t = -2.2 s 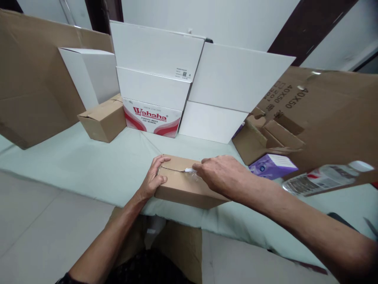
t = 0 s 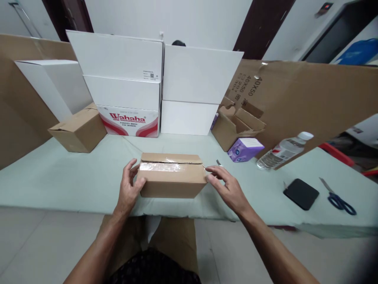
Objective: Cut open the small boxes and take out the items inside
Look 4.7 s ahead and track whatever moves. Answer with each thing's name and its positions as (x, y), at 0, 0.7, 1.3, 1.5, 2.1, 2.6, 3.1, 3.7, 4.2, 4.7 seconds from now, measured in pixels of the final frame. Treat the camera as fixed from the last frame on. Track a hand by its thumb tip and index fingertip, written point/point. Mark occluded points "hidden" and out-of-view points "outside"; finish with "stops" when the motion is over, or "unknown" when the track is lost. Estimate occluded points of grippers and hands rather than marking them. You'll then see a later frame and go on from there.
small brown cardboard box: (172, 176) (169, 180) (171, 175) (172, 173) (169, 175) (168, 174) (121, 160) stops
yellow snack box: hidden (169, 170) (169, 170) (169, 170) (169, 170) (168, 166) (160, 183) (173, 181) (176, 178) (170, 181)
left hand: (145, 175)/(136, 160) (145, 187)/(149, 178) (144, 194)/(158, 179) (146, 190)/(162, 182) (145, 179)/(132, 158) (147, 178)/(133, 159) (137, 201)/(123, 154) (131, 188)/(133, 151) (136, 197)/(127, 160) (129, 194)/(129, 159)
right hand: (208, 173)/(205, 169) (208, 200)/(200, 193) (185, 168)/(181, 158) (191, 165)/(184, 158) (200, 169)/(197, 167) (191, 163)/(188, 154) (201, 145)/(195, 156) (211, 206)/(234, 176) (213, 204)/(227, 180) (206, 205)/(229, 180)

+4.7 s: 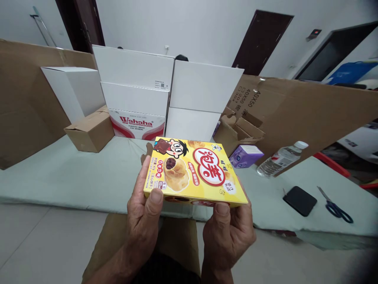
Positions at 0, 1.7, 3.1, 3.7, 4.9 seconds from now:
small brown cardboard box: (148, 153) (304, 198) (243, 146) (237, 135) (237, 135)
yellow snack box: (194, 170) (180, 193) (189, 187) (212, 194) (247, 156)
left hand: (154, 183)/(148, 156) (155, 185)/(155, 173) (169, 179)/(166, 173) (200, 192)/(191, 177) (167, 191)/(165, 189)
right hand: (216, 199)/(236, 178) (317, 224)/(315, 232) (245, 154)/(246, 152) (219, 194)/(204, 182) (233, 165)/(237, 168)

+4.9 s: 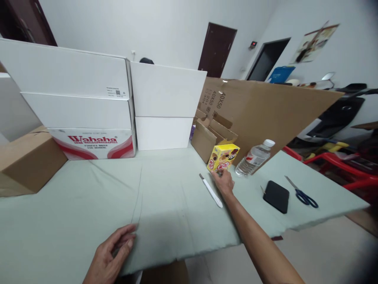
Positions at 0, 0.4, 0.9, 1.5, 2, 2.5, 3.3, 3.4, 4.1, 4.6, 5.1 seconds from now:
small brown cardboard box: (28, 163) (28, 163) (23, 158) (21, 209) (146, 193) (146, 194) (149, 195) (148, 194) (146, 195) (152, 189) (152, 188)
white utility knife: (211, 191) (211, 191) (211, 191) (211, 191) (210, 190) (205, 181) (158, 187) (141, 187) (133, 183) (160, 184) (204, 173)
left hand: (134, 235)/(135, 227) (90, 232)/(90, 218) (22, 171)/outside outside (111, 215)/(112, 177) (115, 201)/(114, 175) (114, 202)/(117, 176) (114, 202)/(117, 175) (119, 194)/(120, 177) (119, 193)/(131, 179) (117, 194)/(130, 178)
right hand: (212, 170)/(216, 171) (210, 170)/(210, 172) (210, 176)/(211, 176) (210, 176)/(210, 176) (208, 180)/(207, 182) (207, 187)/(208, 185) (165, 191)/(166, 191) (151, 190)/(153, 191) (138, 181)/(150, 185) (151, 185)/(175, 185) (210, 177)/(211, 173)

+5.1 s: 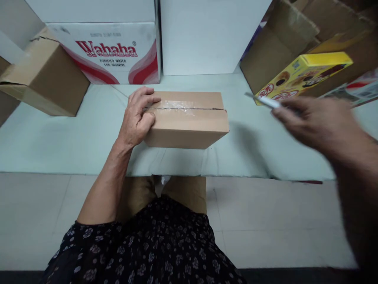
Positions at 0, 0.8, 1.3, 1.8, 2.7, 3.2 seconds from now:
small brown cardboard box: (184, 119) (181, 121) (179, 127) (179, 118) (184, 115) (183, 117)
left hand: (148, 119)/(161, 102) (146, 126)/(141, 115) (147, 136)/(151, 128) (149, 139)/(155, 125) (151, 136)/(139, 97) (151, 137)/(130, 105)
right hand: (275, 108)/(275, 104) (216, 125)/(225, 105) (228, 149)/(215, 138) (186, 115)/(186, 88) (198, 117)/(204, 102) (242, 115)/(234, 108)

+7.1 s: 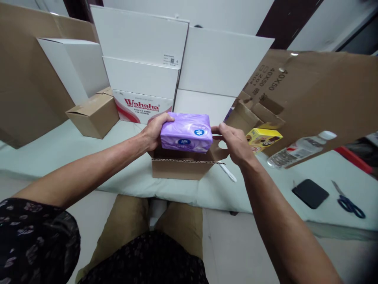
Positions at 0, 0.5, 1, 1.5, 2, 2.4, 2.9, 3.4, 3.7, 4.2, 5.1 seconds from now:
small brown cardboard box: (182, 163) (181, 167) (181, 167) (181, 167) (182, 172) (193, 161) (197, 163) (197, 163) (197, 163) (197, 163) (190, 145)
purple tissue pack: (186, 133) (200, 133) (213, 149) (193, 140) (191, 139) (196, 141) (207, 138) (213, 133) (216, 133) (221, 137) (144, 138)
left hand: (175, 119)/(181, 115) (182, 113)/(187, 115) (189, 172)/(172, 132) (175, 162)/(157, 120) (173, 158)/(154, 118) (178, 158)/(162, 122) (178, 155)/(168, 128) (175, 155)/(172, 130) (173, 156)/(172, 133) (172, 155)/(175, 139) (120, 140)/(118, 124)
right hand: (218, 121)/(206, 131) (199, 152)/(224, 114) (224, 167)/(240, 145) (244, 172)/(247, 150) (215, 157)/(210, 159) (215, 156)/(211, 153) (215, 169)/(226, 148) (225, 162)/(231, 143) (237, 163)/(238, 142) (242, 163)/(242, 145) (210, 158)/(206, 157)

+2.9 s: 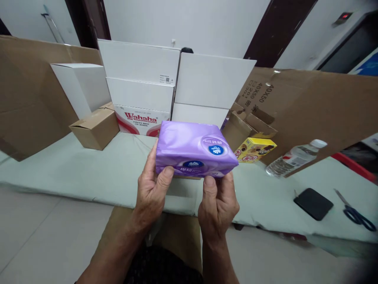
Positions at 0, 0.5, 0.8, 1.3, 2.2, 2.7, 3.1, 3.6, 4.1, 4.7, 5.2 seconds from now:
small brown cardboard box: (186, 175) (186, 175) (186, 175) (186, 175) (185, 155) (286, 172) (293, 182) (269, 157) (255, 141) stops
purple tissue pack: (195, 149) (200, 145) (202, 145) (206, 149) (137, 150) (152, 154) (172, 164) (179, 167) (185, 173) (224, 200) (265, 170)
left hand: (168, 165)/(161, 140) (167, 165)/(164, 142) (164, 167)/(164, 145) (162, 165)/(166, 151) (116, 152)/(114, 137) (133, 156)/(133, 154) (154, 163)/(155, 159) (165, 165)/(163, 162) (171, 169)/(167, 167) (202, 190)/(200, 183) (181, 198)/(184, 195)
right hand: (205, 178)/(214, 158) (214, 171)/(219, 153) (224, 173)/(226, 152) (228, 172)/(228, 155) (205, 168)/(202, 167) (304, 205)/(303, 212) (298, 202)/(299, 207) (267, 169)/(265, 171) (251, 148)/(253, 145) (237, 200)/(219, 180) (270, 173)/(274, 174)

